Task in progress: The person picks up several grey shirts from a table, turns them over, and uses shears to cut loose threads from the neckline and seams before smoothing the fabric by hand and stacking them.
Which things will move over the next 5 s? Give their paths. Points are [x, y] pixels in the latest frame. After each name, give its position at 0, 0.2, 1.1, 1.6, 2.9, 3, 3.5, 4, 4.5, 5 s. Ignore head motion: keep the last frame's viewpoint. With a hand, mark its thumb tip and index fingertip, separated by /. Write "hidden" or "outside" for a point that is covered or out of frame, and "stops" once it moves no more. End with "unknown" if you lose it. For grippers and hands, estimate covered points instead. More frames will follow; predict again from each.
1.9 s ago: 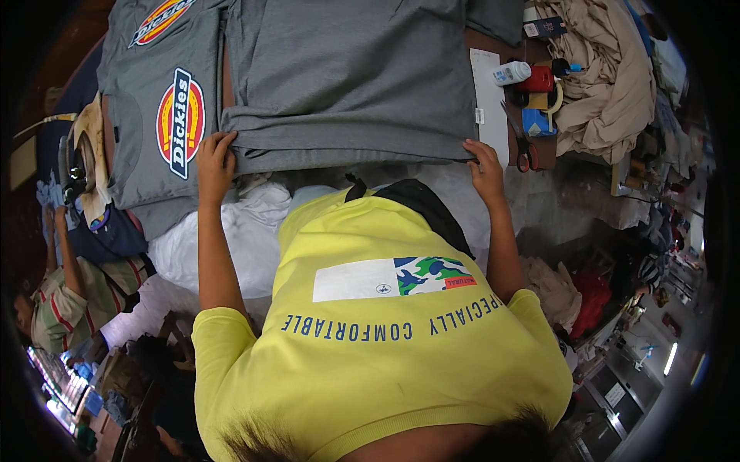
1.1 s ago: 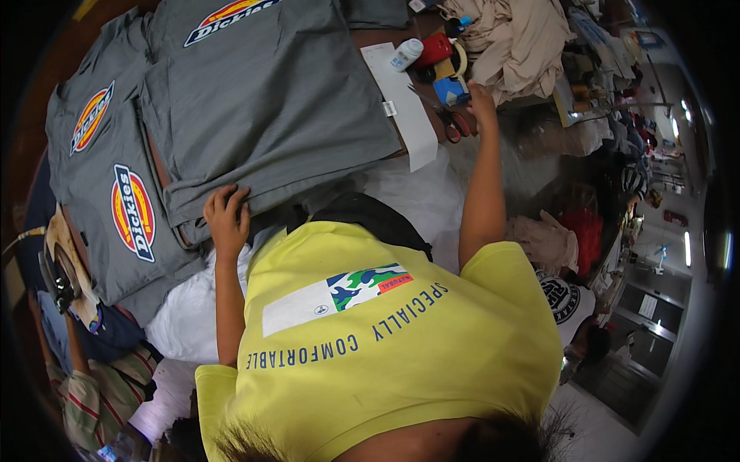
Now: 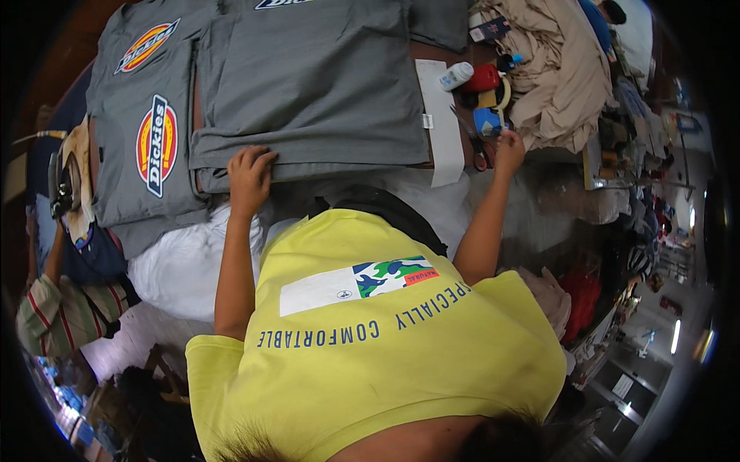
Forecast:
grey Dickies T-shirt: [310, 75] [310, 75] [310, 75] [308, 76] [309, 72] [309, 72] [311, 71] [309, 70] [320, 90] [320, 65]
small piece of masking tape: [502, 122] [353, 145] [308, 145] [311, 144] hidden hidden hidden hidden [325, 188] hidden
left hand: [268, 168]/[276, 153] [267, 174]/[284, 155] [270, 175]/[284, 155] [204, 175]/[207, 157] [189, 140]/[194, 135] [189, 140]/[194, 136] [190, 139]/[195, 135] [188, 139]/[193, 135] [190, 184]/[197, 182] [211, 68]/[199, 71]
right hand: [494, 128]/[493, 131] [358, 145]/[362, 147] [314, 143]/[323, 115] [427, 168]/[424, 149] [428, 121]/[432, 119] [428, 121]/[432, 119] [429, 121]/[431, 118] [427, 121]/[429, 119] [449, 147]/[443, 148] [396, 44]/[403, 45]

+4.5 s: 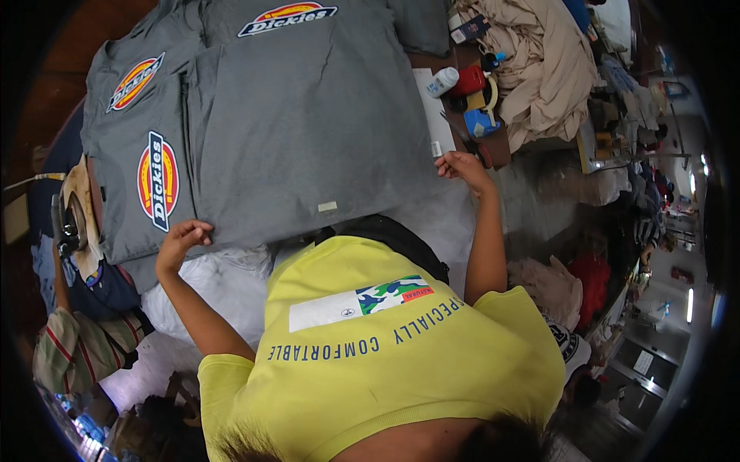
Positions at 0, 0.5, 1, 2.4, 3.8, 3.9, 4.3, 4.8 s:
grey Dickies T-shirt: [310, 110] [306, 83] [277, 46] [288, 13] [288, 13] [288, 13] hidden hidden
grey T-shirt with white label: [298, 189] [298, 189] [298, 189] [405, 62] [306, 125] [301, 109] [294, 115] [289, 113]
left hand: [195, 217]/[202, 214] [200, 100]/[189, 103] [49, 137]/[52, 123] [330, 51]/[359, 29] [164, 109]/[154, 110] [170, 67]/[156, 63] [256, 162]/[239, 145] [225, 180]/[203, 183]
right hand: [443, 151]/[437, 153] [379, 54]/[386, 54] [549, 14]/[530, 5] outside [432, 18]/[431, 14] [425, 2]/outside [356, 132]/[361, 106] [360, 115]/[371, 102]

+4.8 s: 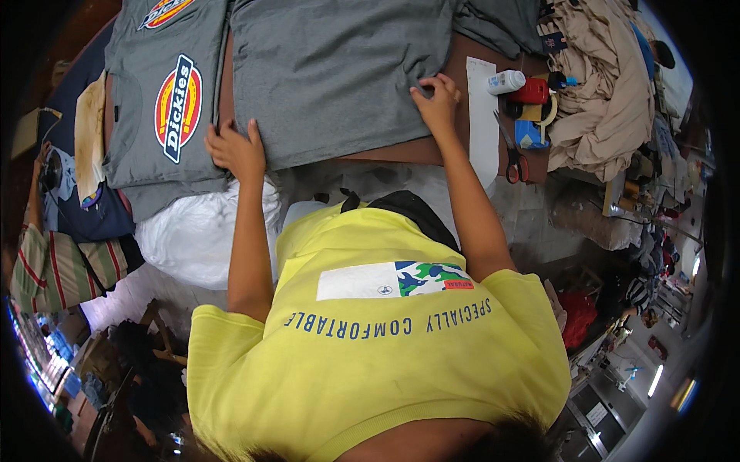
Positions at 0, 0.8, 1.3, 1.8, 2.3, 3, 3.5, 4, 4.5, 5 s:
grey T-shirt with white label: [338, 67] [336, 64] [346, 66] [351, 79] [355, 73] [349, 54] [349, 48] [349, 48] [342, 49] [342, 47]
left hand: [252, 120]/[228, 118] [226, 127]/[226, 124] [218, 139]/[214, 135] [226, 158]/[214, 153] [212, 149]/[221, 141] [346, 135]/[343, 104] [291, 141]/[271, 114] [248, 141]/[220, 122] [222, 132]/[203, 122] [219, 131]/[205, 120]
right hand: [413, 90]/[427, 80] [414, 94]/[399, 98] [463, 140]/[477, 132] [472, 146]/[476, 143] [467, 157]/[465, 144] [365, 145]/[366, 114] [422, 133]/[438, 108] [435, 127]/[475, 103] [443, 129]/[478, 101] [444, 128]/[473, 101]

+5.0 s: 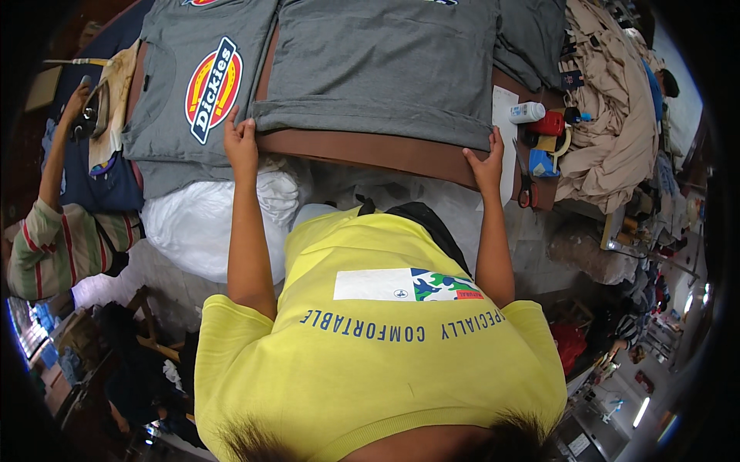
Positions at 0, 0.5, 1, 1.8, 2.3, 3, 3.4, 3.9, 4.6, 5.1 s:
grey T-shirt with white label: [382, 60] [382, 62] [381, 63] [380, 61] [377, 64] [388, 42] [382, 64] stops
red and black shears: [526, 184] [526, 184] [526, 184] [526, 184] [526, 184] [526, 184] [526, 184] [529, 183] [436, 176] [432, 169]
left hand: [251, 120]/[238, 107] [249, 122]/[238, 107] [252, 115]/[245, 101] [250, 106]/[254, 108] [248, 107]/[254, 109] [201, 14]/[200, 7] [314, 109]/[315, 113] [370, 124]/[361, 134] [387, 147]/[377, 142] [388, 149]/[381, 142]
right hand: [466, 150]/[495, 128] [465, 150]/[493, 128] [484, 140]/[499, 124] [491, 131]/[494, 127] [492, 131]/[496, 125] [505, 150]/[510, 144] [511, 186]/[515, 177] [522, 196]/[533, 182] [423, 199]/[434, 170] [412, 194]/[424, 162]

